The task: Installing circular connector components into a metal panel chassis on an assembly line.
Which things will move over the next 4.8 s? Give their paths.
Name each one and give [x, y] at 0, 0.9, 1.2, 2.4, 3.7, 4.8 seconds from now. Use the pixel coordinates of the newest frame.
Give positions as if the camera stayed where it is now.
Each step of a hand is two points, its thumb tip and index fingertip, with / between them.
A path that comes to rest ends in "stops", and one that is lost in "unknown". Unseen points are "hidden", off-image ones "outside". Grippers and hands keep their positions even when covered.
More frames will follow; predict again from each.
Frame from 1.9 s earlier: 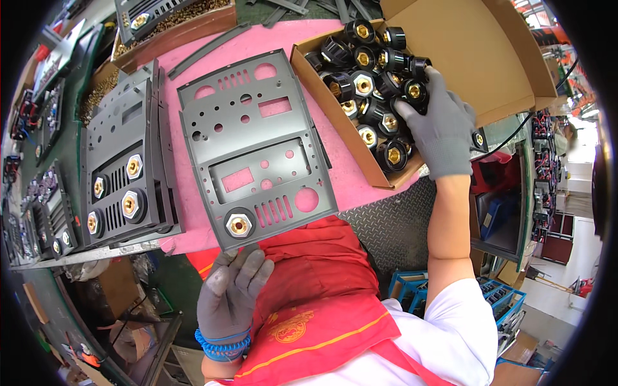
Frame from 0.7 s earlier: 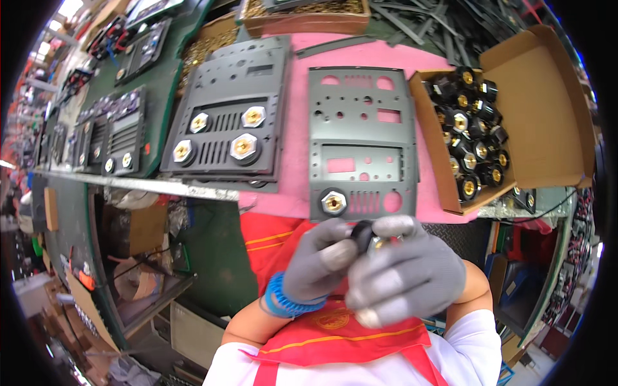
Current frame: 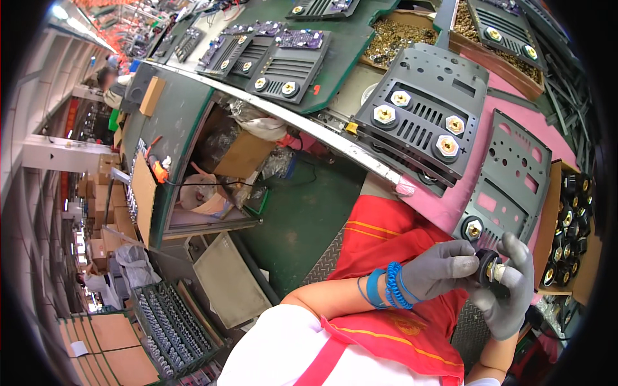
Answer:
gray metal panel with connector: [507, 183] [473, 208] [473, 206] [518, 178] [516, 188] [490, 212]
black round connector with brass core: [487, 267] [466, 271] [465, 273] hidden [505, 256] [478, 268]
silver hex nut with black collar: [493, 270] [494, 222] [495, 223] hidden hidden [481, 266]
left hand: [468, 257]/[476, 256] [455, 255]/[475, 262] [461, 273]/[478, 270] [500, 259]/[502, 247] [495, 256]/[499, 255] [466, 258]/[483, 247]
right hand: [471, 299]/[500, 274] [484, 241]/[498, 228] [485, 244]/[499, 230] [497, 264]/[498, 252] [505, 270]/[503, 243] [485, 292]/[489, 244]

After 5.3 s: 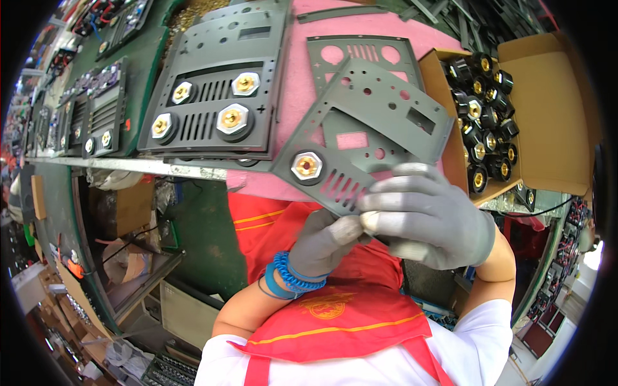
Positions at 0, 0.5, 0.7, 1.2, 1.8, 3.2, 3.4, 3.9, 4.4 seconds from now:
gray metal panel with connector: [359, 140] [356, 137] [398, 106] [381, 119] [364, 133] [364, 135] [370, 140] stops
black round connector with brass core: [377, 208] [379, 197] [381, 197] [386, 195] [391, 193] hidden [374, 210] [372, 216] [368, 220]
silver hex nut with black collar: [378, 222] [382, 225] [383, 221] [384, 211] [386, 198] hidden [371, 210] [372, 217] [377, 215]
left hand: [355, 220]/[376, 202] [359, 209]/[382, 190] [399, 191]/[407, 187] [410, 143]/[415, 152] [371, 203]/[391, 189] [344, 197]/[372, 187] [345, 192]/[373, 190] [345, 191]/[369, 190] [341, 194]/[367, 192]
right hand: [394, 248]/[383, 214] [403, 225]/[399, 198] [420, 219]/[418, 193] [419, 140]/[419, 115] [395, 220]/[394, 193] [392, 230]/[370, 216] [393, 228]/[377, 206] [410, 213]/[391, 186] [403, 208]/[381, 194]

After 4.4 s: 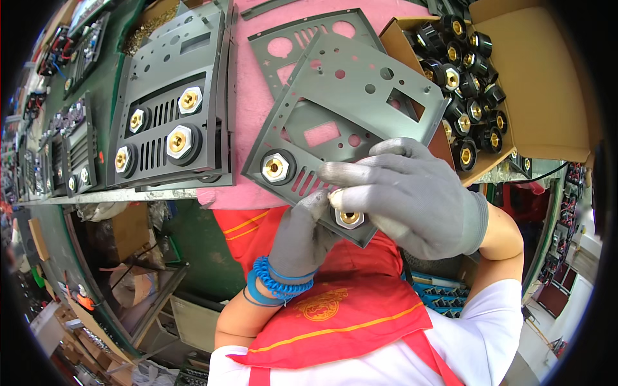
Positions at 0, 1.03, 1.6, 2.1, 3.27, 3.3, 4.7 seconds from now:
gray metal panel with connector: [343, 133] [342, 132] [339, 131] [347, 127] [160, 90] [157, 91] [168, 68]
bare gray metal panel: [301, 43] [301, 43] [301, 43] [301, 43] hidden hidden [344, 83]
black round connector with brass core: [350, 215] [345, 212] [344, 211] hidden [198, 199] [196, 194] [180, 90]
silver hex nut with black collar: [350, 216] [346, 213] [344, 212] hidden hidden hidden [179, 89]
left hand: [316, 192]/[345, 186] [314, 185]/[341, 171] [311, 183]/[341, 175] [321, 191]/[344, 180] [184, 248]/[169, 145] [198, 251]/[169, 152] [339, 215]/[342, 196]
right hand: [379, 203]/[351, 192] [384, 213]/[340, 193] [363, 216]/[327, 202] [364, 233]/[321, 211] [86, 151]/[104, 58] [88, 142]/[97, 65] [311, 15]/[303, 13]

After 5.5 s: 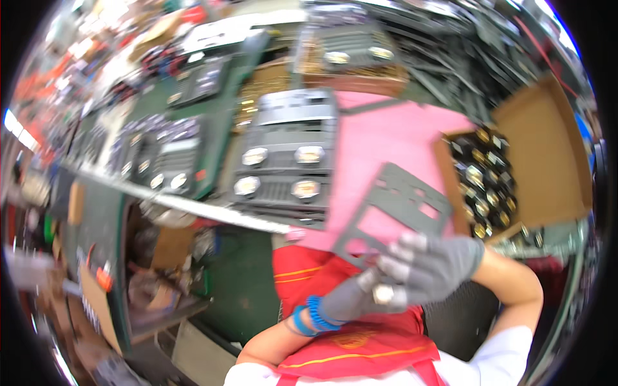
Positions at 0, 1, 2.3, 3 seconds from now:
bare gray metal panel: [394, 217] [387, 203] stops
left hand: [379, 271]/[401, 274] [401, 273]/[401, 259] [342, 282]/[350, 267] [339, 279]/[360, 278]

